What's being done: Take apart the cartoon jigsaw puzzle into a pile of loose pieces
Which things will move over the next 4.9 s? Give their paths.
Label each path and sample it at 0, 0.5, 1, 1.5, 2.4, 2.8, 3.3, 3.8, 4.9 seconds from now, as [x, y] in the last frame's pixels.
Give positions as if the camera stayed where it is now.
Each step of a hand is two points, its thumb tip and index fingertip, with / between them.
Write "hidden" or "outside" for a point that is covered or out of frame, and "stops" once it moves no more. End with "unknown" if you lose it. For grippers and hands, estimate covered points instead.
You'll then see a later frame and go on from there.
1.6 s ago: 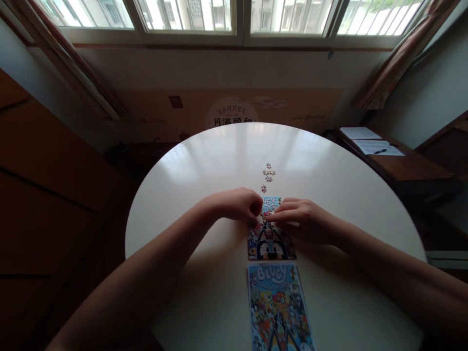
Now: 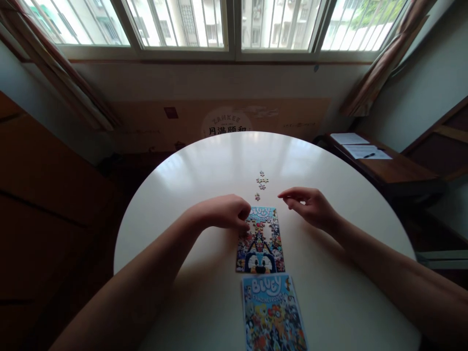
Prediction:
small jigsaw piece: [266, 180] [266, 180] [266, 180] [266, 180] [280, 185] [282, 188] [283, 192] [282, 192] [258, 206]
left hand: [246, 230]/[239, 225] [238, 223]/[249, 212] [241, 225]/[247, 212] [243, 225]/[246, 212] [243, 196]/[239, 198] [244, 195]/[240, 197] [242, 195]/[239, 198] [242, 196]/[238, 198] [261, 211]/[258, 216]
right hand: [285, 199]/[278, 199] [284, 196]/[277, 189] [282, 198]/[276, 191] [277, 190]/[275, 177] [283, 186]/[283, 183] [286, 186]/[286, 184] [287, 192]/[285, 190] [283, 193]/[285, 192] [262, 212]/[262, 208]

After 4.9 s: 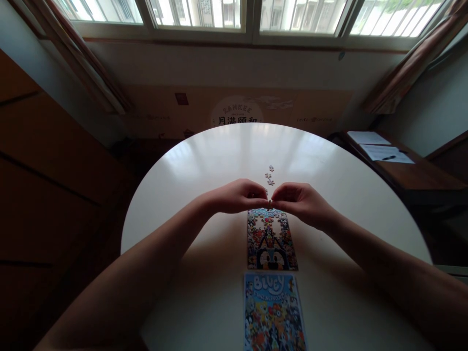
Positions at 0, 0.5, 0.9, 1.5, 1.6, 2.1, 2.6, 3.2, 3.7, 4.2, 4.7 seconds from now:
small jigsaw piece: [270, 203] [266, 202] [261, 218] [258, 221] [258, 220] [259, 220] hidden hidden hidden hidden hidden
left hand: [270, 207]/[265, 212] [268, 202]/[262, 207] [253, 212]/[241, 210] [251, 216]/[243, 212] [251, 215]/[244, 212] [253, 214]/[243, 213] [258, 218]/[246, 214] [261, 218]/[247, 213] [260, 218]/[247, 214] [263, 217]/[246, 213] [263, 213]/[245, 212]
right hand: [271, 208]/[271, 204] [271, 208]/[267, 206] [267, 222]/[264, 224] [264, 222]/[262, 226] [264, 223]/[260, 226] [270, 224]/[260, 223] [276, 219]/[264, 217] [284, 221]/[266, 227] [285, 221]/[266, 224] [291, 184]/[284, 182] [291, 181]/[285, 179]

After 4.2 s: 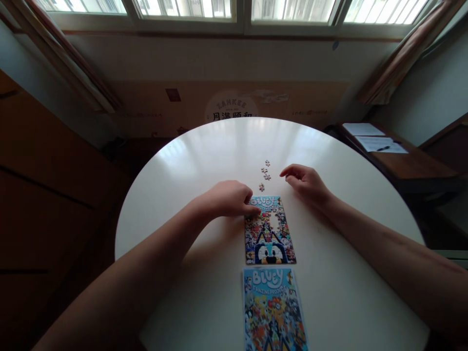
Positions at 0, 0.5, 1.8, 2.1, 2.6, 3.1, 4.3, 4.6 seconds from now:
left hand: [260, 213]/[243, 210] [259, 209]/[242, 209] [212, 164]/[220, 157] [218, 165]/[221, 159] [225, 165]/[223, 161] [220, 165]/[219, 163] stops
right hand: [287, 178]/[280, 177] [287, 176]/[281, 174] [294, 171]/[288, 160] [295, 169]/[289, 159] [286, 173]/[279, 159] [286, 162]/[278, 151] [277, 169]/[268, 159] [277, 168]/[268, 159]

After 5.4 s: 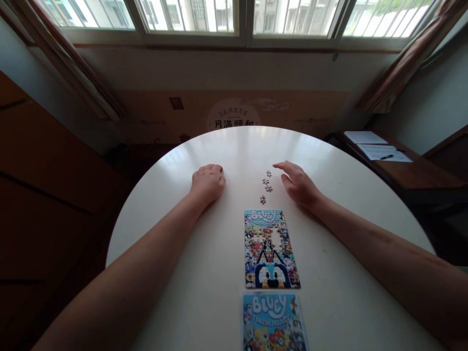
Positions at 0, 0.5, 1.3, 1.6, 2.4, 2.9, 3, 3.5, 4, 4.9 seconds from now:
right hand: [283, 176]/[272, 167] [284, 178]/[275, 175] [282, 179]/[273, 176] [284, 176]/[275, 172] [276, 189]/[264, 182] [274, 190]/[264, 183] [274, 190]/[264, 182] [271, 190]/[264, 188] [264, 202]/[268, 198] [265, 200]/[261, 200]

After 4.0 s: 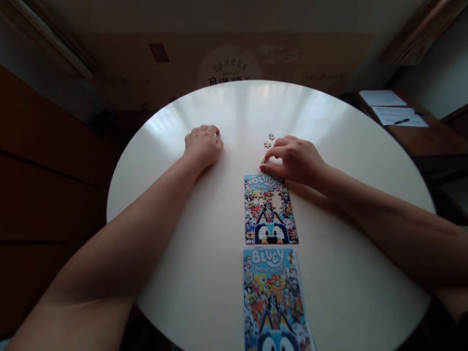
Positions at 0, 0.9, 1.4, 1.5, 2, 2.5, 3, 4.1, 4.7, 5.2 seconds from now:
small jigsaw piece: [263, 164] [260, 162] [259, 164] [260, 166] [261, 164] [264, 159] [270, 166] [267, 184] [262, 193] [258, 199]
left hand: [220, 138]/[218, 133] [220, 137]/[218, 132] [217, 137]/[217, 134] [217, 137]/[217, 134] [217, 138]/[217, 134] [217, 138]/[217, 134] [220, 138]/[220, 133] [265, 187]/[259, 192] [259, 195]/[257, 201] [249, 197]/[233, 194]
right hand: [262, 165]/[267, 162] [263, 164]/[259, 164] [263, 164]/[255, 157] [264, 165]/[255, 157] [264, 165]/[258, 158] [267, 159]/[264, 160] [274, 167]/[277, 161] [274, 188]/[275, 183] [271, 199]/[267, 200] [266, 203]/[261, 204]

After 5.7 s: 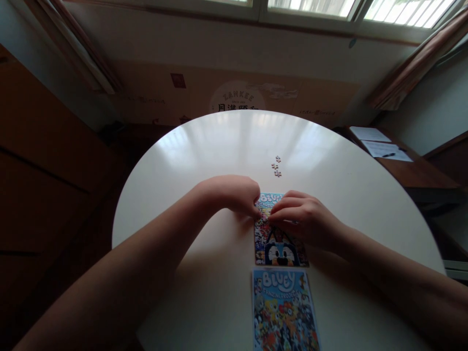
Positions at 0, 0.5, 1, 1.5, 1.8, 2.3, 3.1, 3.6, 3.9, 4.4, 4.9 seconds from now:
small jigsaw piece: [278, 159] [278, 159] [278, 159] [278, 159] [278, 159] [278, 159] [277, 156] [283, 159] [293, 163] [297, 167] [295, 168]
left hand: [262, 220]/[243, 215] [264, 218]/[245, 215] [266, 208]/[243, 208] [253, 171]/[239, 180] [250, 168]/[242, 175] [244, 166]/[238, 172] [243, 173]/[236, 179] stops
right hand: [273, 223]/[268, 224] [277, 225]/[269, 225] [295, 190]/[286, 190] [298, 175]/[290, 173] [298, 176]/[290, 171] [302, 167]/[294, 161] [283, 168]/[274, 156] [286, 166]/[278, 160] [299, 166]/[289, 157] [304, 172]/[303, 174] [298, 170]/[295, 171]

